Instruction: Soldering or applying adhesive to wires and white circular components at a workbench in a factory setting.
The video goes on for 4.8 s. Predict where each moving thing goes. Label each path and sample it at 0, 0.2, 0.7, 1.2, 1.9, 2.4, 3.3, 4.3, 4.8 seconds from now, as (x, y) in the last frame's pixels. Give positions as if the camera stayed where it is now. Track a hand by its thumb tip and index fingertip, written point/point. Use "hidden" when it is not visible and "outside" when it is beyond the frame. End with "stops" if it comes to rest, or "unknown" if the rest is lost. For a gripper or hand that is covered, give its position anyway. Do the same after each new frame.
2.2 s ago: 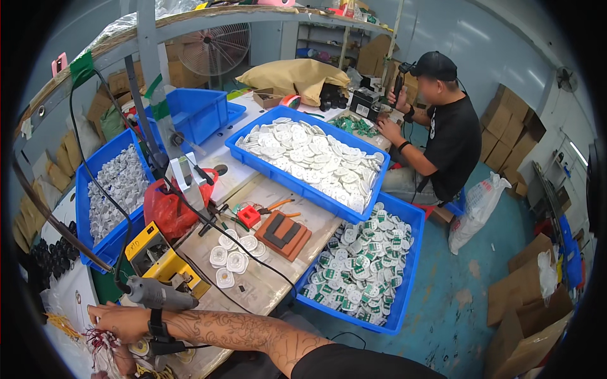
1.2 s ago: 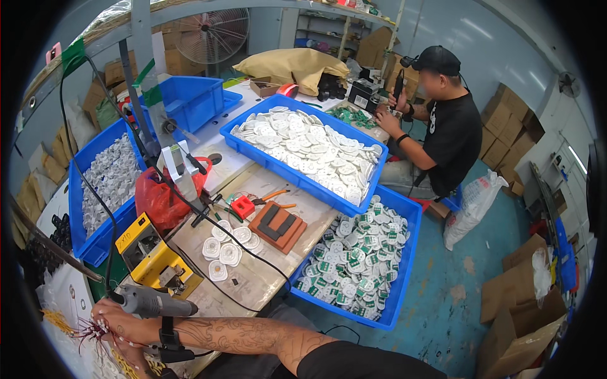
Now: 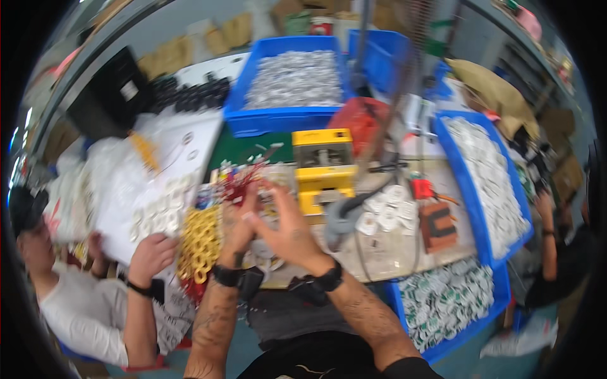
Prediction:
bundle of red wires with white round components: (245, 191) (209, 212) (214, 210) (216, 213) (218, 212) (214, 213) (216, 212) (230, 208) (231, 197)
left hand: (257, 201)/(253, 196) (224, 196)/(230, 205) (213, 184)/(216, 177) (205, 182)/(221, 207) (212, 182)/(223, 208) (198, 184)/(219, 202) (197, 182)/(220, 203) (225, 181)/(239, 203) (239, 190)/(235, 178)
right hand: (246, 220)/(260, 183) (221, 229)/(230, 190) (258, 200)/(252, 185) (258, 227)/(261, 214) (270, 242)/(275, 231) (255, 231)/(258, 221) (265, 225)/(270, 225) (276, 280)/(264, 282) (241, 219)/(250, 192)

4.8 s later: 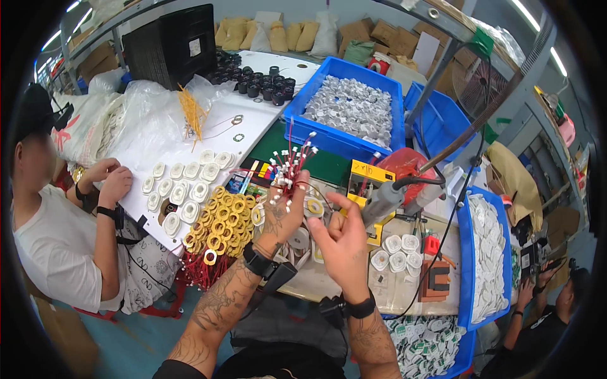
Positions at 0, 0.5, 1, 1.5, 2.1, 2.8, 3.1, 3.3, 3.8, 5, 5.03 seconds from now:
bundle of red wires with white round components: (291, 194) (315, 198) (297, 192) (290, 196) (286, 194) (281, 194) (284, 194) (283, 195) (299, 195) (307, 191) (306, 189)
left hand: (301, 192)/(301, 180) (320, 207)/(313, 194) (307, 182)/(313, 196) (304, 198)/(306, 193) (301, 185)/(305, 201) (298, 189)/(303, 202) (300, 193)/(304, 204) (298, 197)/(301, 203) (311, 189)/(308, 185) (317, 193)/(315, 195) (315, 189)/(315, 195)
right hand: (312, 220)/(326, 200) (301, 189)/(309, 184) (329, 192)/(345, 171) (310, 187)/(311, 183) (330, 168)/(334, 165) (299, 183)/(302, 186) (301, 173)/(300, 180) (302, 180)/(304, 181) (349, 170)/(346, 169) (314, 183)/(329, 169) (322, 183)/(343, 165)

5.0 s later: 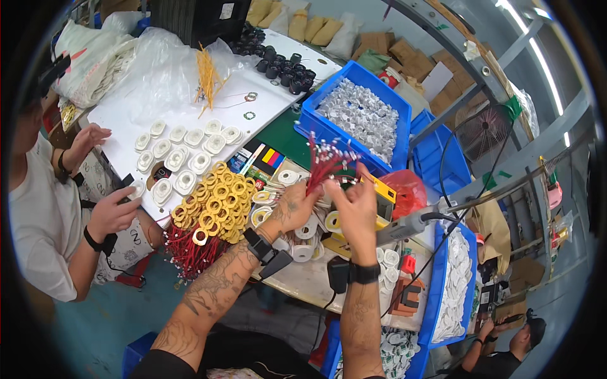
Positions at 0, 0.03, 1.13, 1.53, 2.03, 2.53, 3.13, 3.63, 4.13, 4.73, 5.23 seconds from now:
bundle of red wires with white round components: (311, 188) (310, 185) (317, 196) (313, 197) (317, 200) (312, 197) (313, 195) (314, 197) (312, 201) (316, 207) (316, 207)
left hand: (322, 193)/(317, 193) (320, 187)/(316, 193) (322, 207)/(319, 187) (323, 211)/(317, 187) (321, 211)/(318, 187) (322, 208)/(314, 182) (318, 208)/(312, 182) (321, 208)/(313, 184) (318, 212)/(314, 188) (315, 216)/(318, 194) (318, 214)/(320, 195)
right hand: (328, 184)/(341, 173) (336, 186)/(356, 173) (322, 201)/(327, 199) (334, 189)/(336, 183) (328, 207)/(328, 199) (323, 208)/(325, 200) (315, 205)/(319, 199) (328, 203)/(334, 196) (350, 191)/(359, 181) (331, 207)/(330, 198) (328, 207)/(329, 201)

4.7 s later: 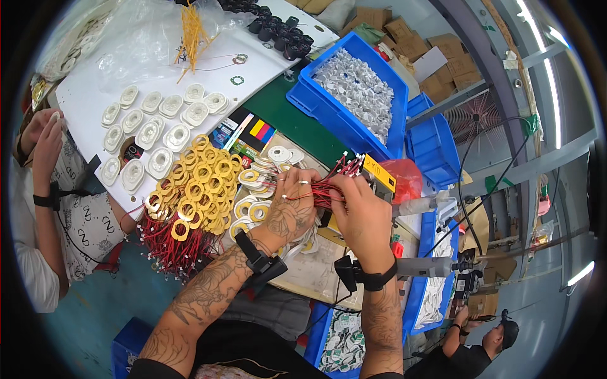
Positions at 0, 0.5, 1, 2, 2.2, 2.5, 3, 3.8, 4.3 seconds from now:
right hand: (332, 197)/(333, 187) (327, 195)/(328, 188) (323, 197)/(325, 190) (322, 195)/(328, 193) (320, 193)/(326, 191) (324, 190)/(330, 192) (357, 173)/(359, 172) (328, 202)/(327, 194) (321, 204)/(326, 198)

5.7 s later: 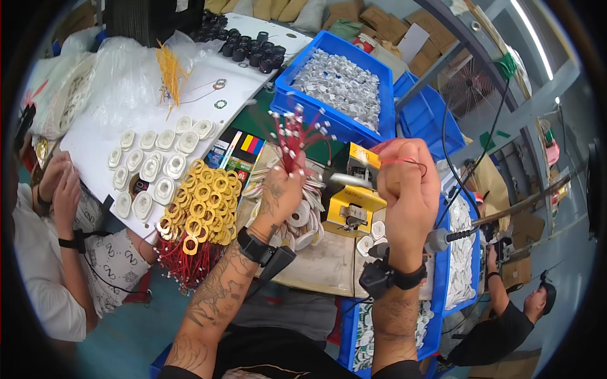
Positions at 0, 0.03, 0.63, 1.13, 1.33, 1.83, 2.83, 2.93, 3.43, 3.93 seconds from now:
bundle of red wires with white round components: (290, 175) (289, 172) (304, 180) (306, 178) (296, 174) (301, 172) (301, 176) (302, 177) (297, 179) (291, 177)
left hand: (299, 163)/(303, 166) (299, 150)/(305, 167) (306, 181)/(303, 172) (304, 182)/(306, 169) (305, 175)/(307, 174) (305, 179)/(300, 171) (300, 184)/(301, 183) (298, 176)/(301, 177) (295, 169)/(299, 183) (280, 160)/(295, 179)
right hand: (388, 148)/(380, 155) (404, 151)/(386, 160) (287, 177)/(297, 162) (302, 167)/(307, 173) (310, 200)/(320, 187) (303, 180)/(300, 162) (307, 180)/(314, 141) (308, 183)/(320, 144) (322, 195)/(320, 189) (320, 174)/(312, 164)

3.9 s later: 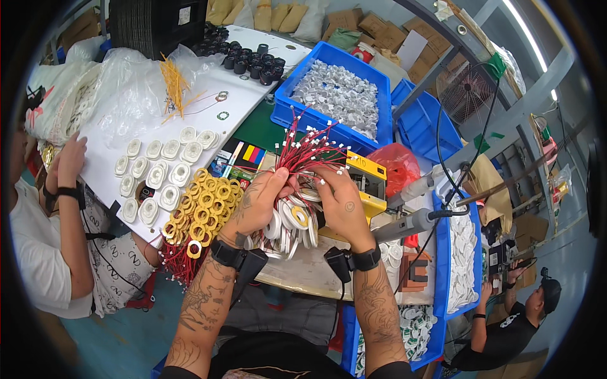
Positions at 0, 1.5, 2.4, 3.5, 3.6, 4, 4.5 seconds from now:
bundle of red wires with white round components: (292, 185) (296, 225) (304, 221) (333, 301) (325, 287) (293, 228) (302, 220)
left hand: (282, 169)/(296, 187) (276, 199)/(295, 225) (289, 209)/(293, 218) (313, 301)/(333, 274) (298, 286)/(322, 250) (269, 217)/(287, 220) (282, 204)/(291, 208)
right hand: (320, 181)/(312, 172) (334, 217)/(331, 205) (318, 268)/(319, 253) (322, 249)/(323, 251) (314, 252)/(315, 250) (312, 252)/(316, 244) (313, 240)/(310, 222)

